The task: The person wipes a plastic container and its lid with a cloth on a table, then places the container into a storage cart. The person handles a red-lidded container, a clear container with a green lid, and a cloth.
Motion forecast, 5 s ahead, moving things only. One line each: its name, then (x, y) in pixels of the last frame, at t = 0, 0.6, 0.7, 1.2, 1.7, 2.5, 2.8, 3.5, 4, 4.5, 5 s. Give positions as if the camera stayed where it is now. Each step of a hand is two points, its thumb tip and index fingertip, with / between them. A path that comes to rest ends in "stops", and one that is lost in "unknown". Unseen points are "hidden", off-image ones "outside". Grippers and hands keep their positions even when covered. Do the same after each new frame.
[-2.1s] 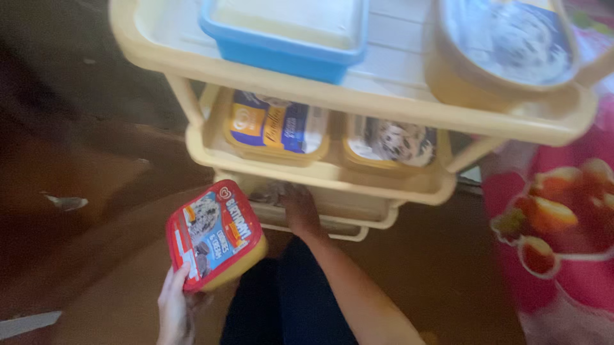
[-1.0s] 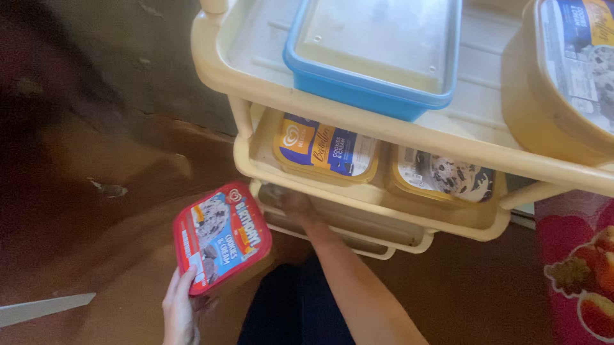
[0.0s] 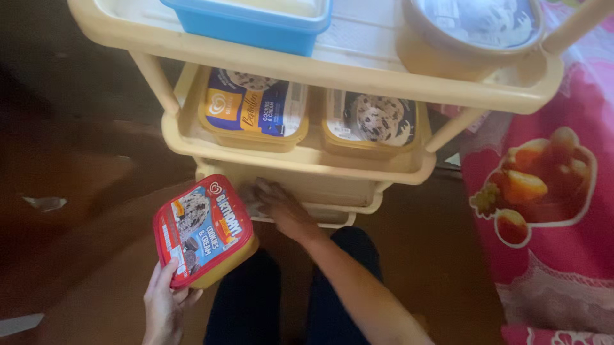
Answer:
red-lidded ice cream tub: (204, 232) (222, 234) (223, 236) (225, 236) (220, 236) (212, 233) (202, 235) (199, 235) (194, 235) (230, 225) (268, 196)
grey cloth: (253, 196) (305, 207) (286, 205) (338, 209) (322, 210) (356, 196) (331, 193) (292, 189) (239, 183) (314, 220) (295, 237)
left hand: (173, 261)/(175, 251) (188, 259)/(183, 250) (187, 262)/(185, 251) (188, 260)/(186, 250) (185, 260)/(180, 252) (179, 261)/(178, 251) (171, 262)/(170, 252) (168, 264)/(166, 254) (164, 267)/(164, 257) (200, 248)/(194, 240) (238, 195)/(229, 183)
right hand: (265, 212)/(255, 196) (314, 215)/(306, 196) (306, 224)/(294, 218) (348, 211)/(349, 200) (336, 207)/(329, 201) (357, 216)/(357, 200) (328, 215)/(327, 198) (303, 212)/(303, 204) (258, 208)/(248, 194) (323, 201)/(318, 210) (307, 207)/(305, 215)

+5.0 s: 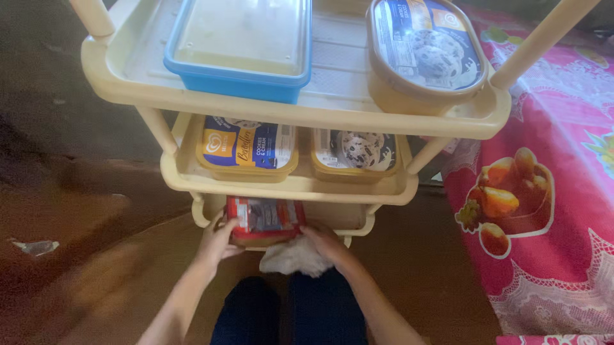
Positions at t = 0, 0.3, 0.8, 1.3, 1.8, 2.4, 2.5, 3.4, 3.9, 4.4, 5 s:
red-lidded ice cream tub: (266, 219) (259, 208) (259, 205) (266, 196) (266, 196) hidden hidden hidden hidden hidden hidden
grey cloth: (294, 258) (276, 234) (268, 238) (287, 243) (339, 268) outside hidden hidden hidden outside outside
left hand: (237, 220)/(228, 209) (239, 198)/(234, 195) (236, 196)/(228, 190) (242, 240)/(245, 235) (287, 266)/(289, 256) outside outside unknown
right hand: (304, 228)/(302, 236) (287, 203)/(283, 203) (279, 211)/(277, 213) (307, 225)/(298, 228) (358, 248)/(345, 245) outside outside unknown

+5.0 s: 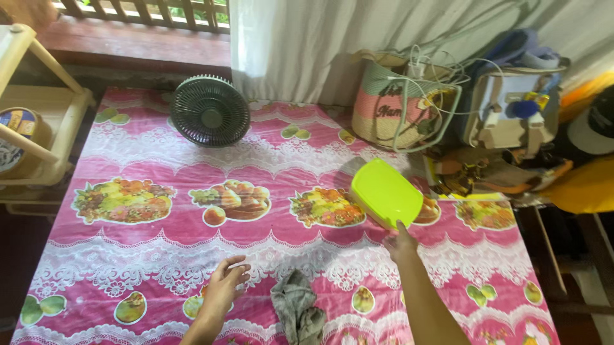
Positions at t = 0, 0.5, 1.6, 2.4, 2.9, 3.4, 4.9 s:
green plastic lid: (388, 193) (382, 187) (173, 303) (169, 286) (179, 282) (183, 303) (156, 264)
clear plastic container: (378, 206) (372, 201) (180, 321) (186, 310) (197, 305) (210, 306) (237, 278)
left hand: (241, 268)/(244, 259) (260, 245)/(263, 238) (233, 318)/(237, 285) (238, 279)/(233, 268) (244, 259)/(235, 261) (231, 257)/(230, 256) (137, 214)/(144, 213)
right hand: (398, 219)/(393, 228) (388, 215)/(387, 214) (257, 292)/(252, 295) (252, 275)/(252, 260) (253, 263)/(262, 251) (236, 273)/(262, 243) (268, 251)/(274, 247)

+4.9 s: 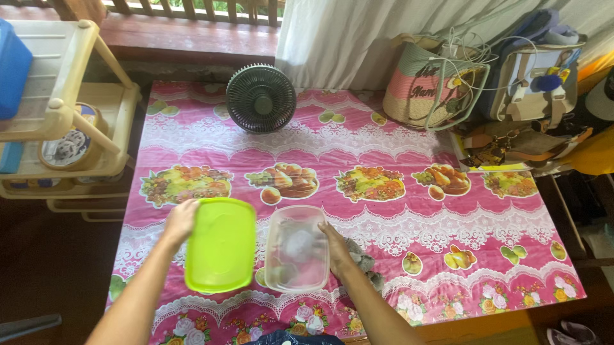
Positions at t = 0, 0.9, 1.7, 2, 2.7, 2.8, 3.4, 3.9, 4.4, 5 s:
grey cloth: (363, 265) (363, 265) (282, 225) (283, 242) (280, 241) (292, 220) (287, 229) (299, 222) (314, 223) (291, 279)
left hand: (196, 202)/(198, 201) (246, 238)/(244, 225) (269, 247)/(265, 230) (266, 246)/(264, 222) (265, 246)/(266, 221) (265, 247)/(266, 221) (270, 255)/(265, 243) (275, 255)/(266, 228) (279, 249)/(272, 216) (264, 237)/(256, 213)
right hand: (319, 224)/(319, 222) (345, 269)/(353, 242) (285, 239)/(281, 220) (282, 269)/(268, 253) (290, 277)/(272, 252) (295, 241)/(280, 224) (295, 243)/(286, 227) (305, 237)/(290, 225) (315, 239)/(311, 228) (293, 283)/(288, 283)

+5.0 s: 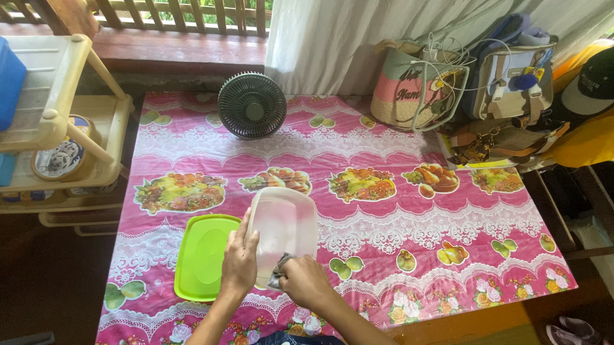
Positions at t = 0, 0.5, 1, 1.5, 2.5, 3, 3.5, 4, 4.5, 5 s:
grey cloth: (280, 270) (286, 221) (290, 217) (306, 217) (295, 260) (310, 265) (315, 253) (314, 248) (302, 239) (283, 237)
clear plastic container: (283, 238) (305, 250) (310, 248) (302, 250) (316, 253) (333, 261) (338, 266) (327, 278) (307, 268) (297, 258)
left hand: (254, 232)/(246, 210) (273, 242)/(269, 225) (280, 239)/(274, 216) (274, 239)/(270, 214) (285, 256)/(278, 232) (303, 266)/(294, 243) (310, 267)/(300, 245) (299, 275)/(290, 250) (278, 267)/(271, 243) (268, 253)/(262, 232)
right hand: (283, 277)/(279, 278) (288, 229)/(283, 215) (291, 228)/(288, 213) (311, 232)/(307, 219) (304, 273)/(296, 265) (323, 280)/(312, 271) (329, 272)/(319, 265) (322, 262)/(314, 252) (306, 255)/(298, 241) (295, 251)/(281, 245)

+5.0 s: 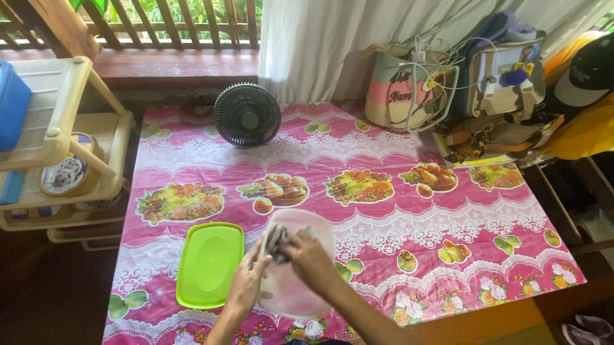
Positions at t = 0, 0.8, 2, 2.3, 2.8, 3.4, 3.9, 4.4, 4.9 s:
grey cloth: (281, 241) (279, 252) (278, 274) (276, 269) (279, 276) (279, 284) (293, 273) (293, 279) (292, 281)
clear plastic container: (296, 263) (305, 239) (304, 238) (311, 237) (313, 237) (311, 244) (296, 255) (294, 261) (291, 265)
left hand: (267, 258)/(262, 238) (264, 235)/(276, 228) (275, 220)/(275, 204) (280, 218)/(280, 202) (282, 217)/(283, 201) (283, 220)/(287, 204) (285, 226)/(288, 210) (284, 231)/(289, 217) (284, 233)/(288, 222)
right hand: (293, 254)/(280, 250) (275, 253)/(269, 243) (293, 283)/(289, 282) (282, 271)/(277, 275) (282, 270)/(276, 271) (284, 291)/(285, 289) (304, 283)/(294, 280) (300, 293)/(288, 290) (307, 295)/(303, 287)

